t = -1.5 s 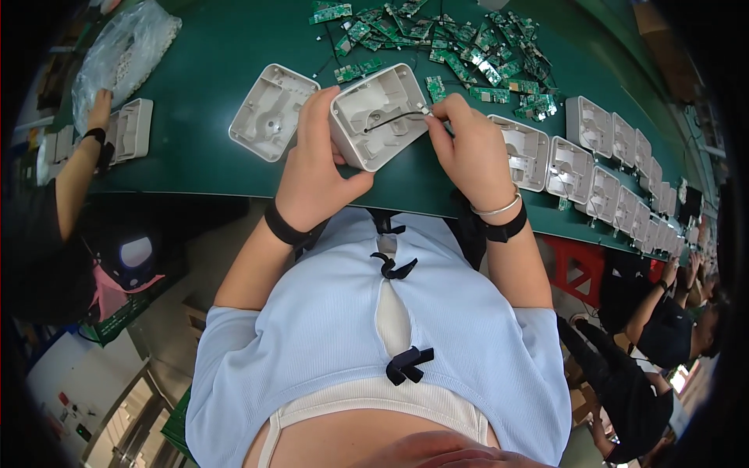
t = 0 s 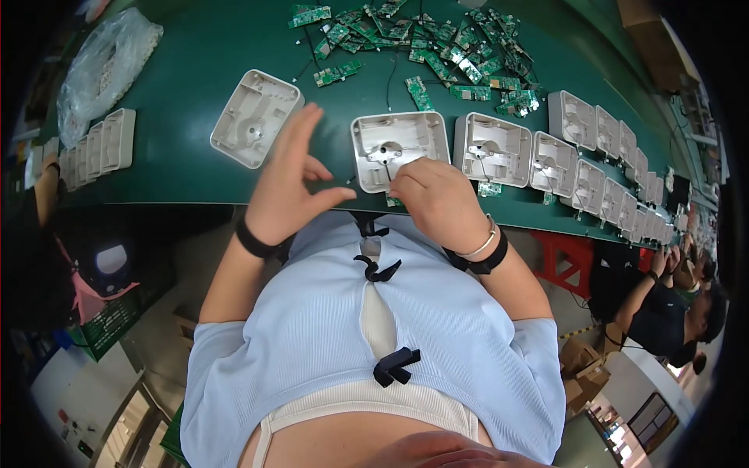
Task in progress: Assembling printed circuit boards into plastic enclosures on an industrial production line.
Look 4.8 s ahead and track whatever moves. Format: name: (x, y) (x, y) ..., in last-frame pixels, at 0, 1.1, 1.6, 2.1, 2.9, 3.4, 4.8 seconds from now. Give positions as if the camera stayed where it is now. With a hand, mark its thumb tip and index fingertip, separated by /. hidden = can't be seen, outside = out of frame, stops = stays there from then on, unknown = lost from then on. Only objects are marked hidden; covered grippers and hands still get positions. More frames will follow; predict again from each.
white plastic enclosure: (400, 150) (419, 154) stops
white plastic enclosure: (255, 118) (265, 115) (256, 130) (265, 141) (271, 150) (262, 146) (315, 146)
green circuit board with wire: (394, 198) (411, 198) stops
green circuit board with wire: hidden hidden (415, 42) (310, 109) (286, 125) (300, 158) (309, 187)
left hand: (346, 195)/(317, 114) (282, 165)/(219, 110) (275, 174)/(207, 129) (288, 185)/(226, 138) (285, 196)/(234, 135) (278, 194)/(223, 137) (139, 152)/(121, 149)
right hand: (398, 197)/(398, 190) (486, 84)/(482, 77) (367, 89)/(360, 77) (290, 147)/(285, 139) (308, 142)/(300, 125) (310, 186)/(293, 180) (314, 185)/(319, 181)

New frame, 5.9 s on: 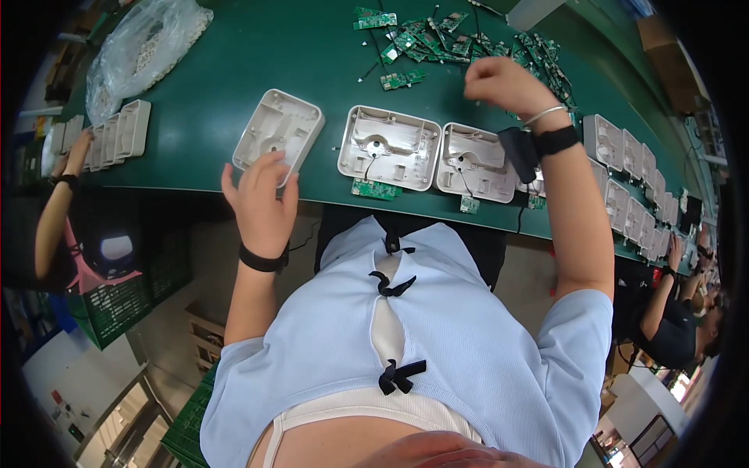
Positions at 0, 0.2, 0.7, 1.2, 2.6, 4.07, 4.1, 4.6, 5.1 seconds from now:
white plastic enclosure: (279, 136) (280, 135) (273, 135) (326, 107) (368, 115) (294, 147) (285, 151) (279, 153) (296, 135)
green circuit board with wire: hidden hidden hidden (511, 70) (415, 125) hidden hidden hidden hidden
left hand: (290, 177)/(284, 173) (293, 180)/(273, 158) (289, 178)/(218, 143) (337, 172)/(266, 97) (363, 174)/(308, 94) (307, 207)/(237, 134) (297, 210)/(229, 138) (255, 198)/(234, 134) (254, 169)/(249, 131)
right hand: (465, 89)/(468, 91) (512, 40)/(497, 35) (530, 20)/(514, 10) (422, 98)/(417, 79) (370, 146)/(369, 134) (325, 203)/(324, 190) (316, 206)/(315, 194) (274, 207)/(273, 195) (304, 189)/(295, 173)

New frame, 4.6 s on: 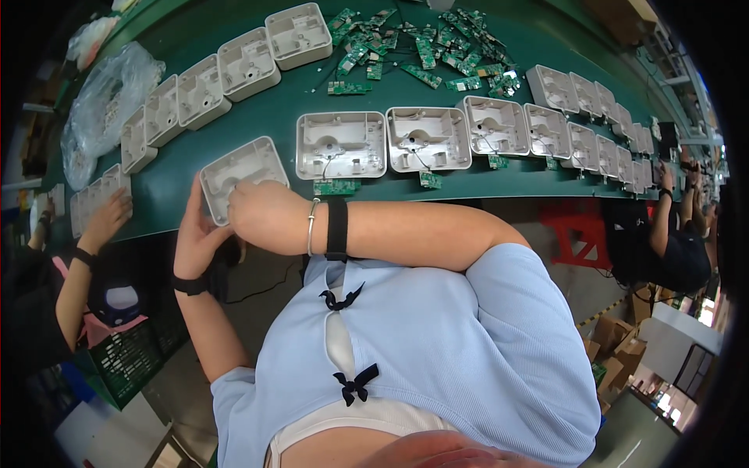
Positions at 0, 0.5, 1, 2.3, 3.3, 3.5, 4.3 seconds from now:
white plastic enclosure: (428, 139) (428, 139) (428, 139) (508, 140) (519, 140) stops
white plastic enclosure: (341, 145) (341, 145) (341, 145) (433, 147) (464, 142) stops
white plastic enclosure: (243, 178) (258, 157) (263, 149) (363, 133) (391, 130) stops
white plastic enclosure: (300, 35) (300, 35) (300, 35) (300, 35) (289, 37) (293, 38) (280, 150)
white plastic enclosure: (496, 126) (496, 126) (496, 126) (553, 131) (561, 136) stops
white plastic enclosure: (548, 131) (548, 131) (548, 131) (593, 138) hidden hidden hidden
green circuit board with wire: (431, 180) (431, 180) (431, 180) (492, 176) (513, 173) (513, 173) hidden
green circuit board with wire: (337, 186) (337, 186) (337, 186) (422, 189) (452, 182) stops
left hand: (231, 225)/(202, 171) (226, 199)/(214, 165) (290, 166)/(276, 167) (389, 170)/(368, 170) (283, 63)/(285, 44) (285, 65)/(285, 47) (270, 202)/(267, 185)
right hand: (249, 229)/(247, 219) (271, 204)/(260, 191) (558, 145)/(575, 146) (586, 159)/(591, 154) (570, 94)/(567, 82) (471, 33)/(468, 27) outside

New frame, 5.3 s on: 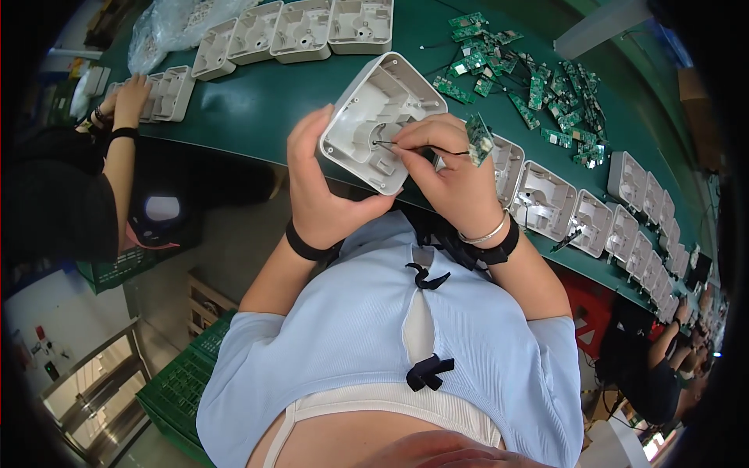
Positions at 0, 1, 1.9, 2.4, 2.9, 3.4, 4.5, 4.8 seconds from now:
white plastic enclosure: (382, 122) (392, 123) (375, 110) (379, 118) (365, 120) (356, 130) (429, 146) (480, 158)
white plastic enclosure: (360, 22) (360, 22) (360, 22) (360, 22) (360, 22) (360, 22) (365, 21) (389, 42)
green circuit board with wire: (479, 138) (444, 182) (440, 137) (408, 169) (395, 168) (373, 183) hidden hidden
left hand: (386, 188)/(329, 113) (390, 190)/(338, 110) (379, 184)/(321, 95) (378, 188)/(327, 103) (372, 188)/(316, 100) (349, 193)/(306, 104) (340, 48)/(347, 38) (334, 78)/(346, 64)
right hand: (401, 155)/(404, 146) (403, 167)/(401, 142) (430, 157)/(436, 127) (412, 179)/(406, 167) (409, 185)/(406, 177) (372, 180)/(372, 167) (405, 190)/(405, 185) (453, 200)/(455, 196)

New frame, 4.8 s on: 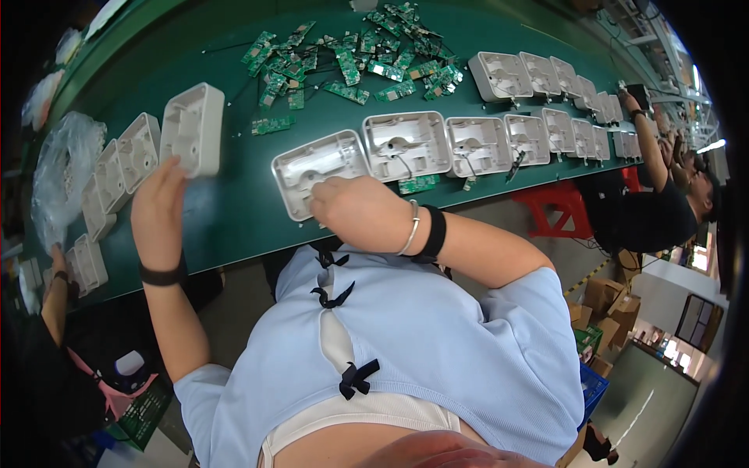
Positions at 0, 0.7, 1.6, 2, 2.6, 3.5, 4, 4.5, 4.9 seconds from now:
white plastic enclosure: (321, 172) (353, 156) stops
white plastic enclosure: (192, 130) (241, 204) (241, 206) (241, 200) (236, 204) (246, 201) (244, 208) (253, 218) (241, 212)
green circuit board with wire: hidden hidden hidden (399, 34) (278, 152) (284, 171) (251, 163) (260, 188) (275, 248)
left hand: (178, 186)/(177, 171) (225, 256)/(225, 243) (261, 250)/(197, 217) (261, 244)/(187, 211) (269, 240)/(190, 210) (276, 239)/(200, 212) (273, 252)/(192, 215) (267, 265)/(201, 215) (259, 256)/(188, 218)
right hand: (329, 219)/(329, 215) (455, 50)/(450, 43) outside (365, 77)/(355, 73) (273, 207)/(264, 203) (267, 222)/(257, 220) (285, 178)/(275, 153) (291, 184)/(269, 166) (292, 239)/(274, 239)

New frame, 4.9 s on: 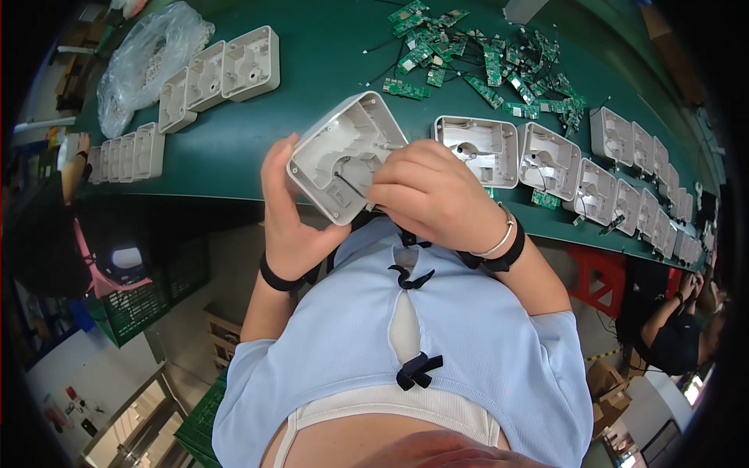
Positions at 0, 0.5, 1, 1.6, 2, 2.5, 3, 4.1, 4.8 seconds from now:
white plastic enclosure: (349, 157) (339, 152) (349, 163) (388, 146) stops
white plastic enclosure: (250, 63) (250, 63) (250, 63) (253, 56) (262, 76) (282, 146) (279, 145) (349, 122) (348, 138)
green circuit board with wire: (374, 206) (365, 203) (358, 210) (376, 193) (390, 189) stops
green circuit board with wire: hidden hidden hidden hidden hidden (362, 59) (408, 56) (387, 103) (370, 117)
left hand: (343, 208)/(293, 137) (344, 208)/(287, 137) (338, 213)/(305, 133) (276, 79)/(257, 68) (279, 107)/(267, 103) (301, 198)/(291, 181) (301, 185)/(233, 150) (361, 180)/(290, 115) (356, 196)/(293, 121)
right hand: (393, 205)/(380, 196) (372, 214)/(368, 197) (366, 209)/(360, 201) (389, 196)/(386, 189) (427, 60)/(414, 49) (413, 37)/(401, 29) (427, 69)/(416, 67) (370, 150)/(370, 143) (398, 135)/(398, 117)

